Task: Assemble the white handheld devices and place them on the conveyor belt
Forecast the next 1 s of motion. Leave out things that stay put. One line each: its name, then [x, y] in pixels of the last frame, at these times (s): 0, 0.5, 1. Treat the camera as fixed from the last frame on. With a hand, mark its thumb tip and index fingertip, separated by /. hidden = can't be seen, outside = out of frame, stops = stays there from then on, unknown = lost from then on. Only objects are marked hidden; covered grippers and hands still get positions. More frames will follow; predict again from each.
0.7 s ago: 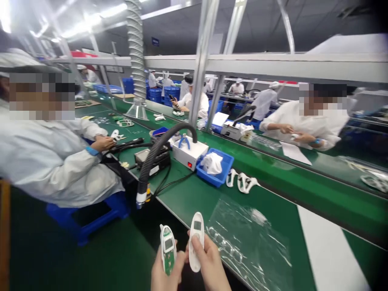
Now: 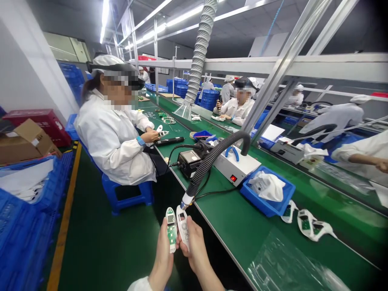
white device body with green circuit board: [172, 230] [169, 232] [196, 271]
white device front cover: [183, 228] [181, 230] [221, 281]
left hand: [169, 216]/[177, 228] [167, 220]/[177, 224] [192, 250]/[207, 266]
right hand: [188, 213]/[178, 223] [187, 216]/[175, 225] [228, 267]/[206, 275]

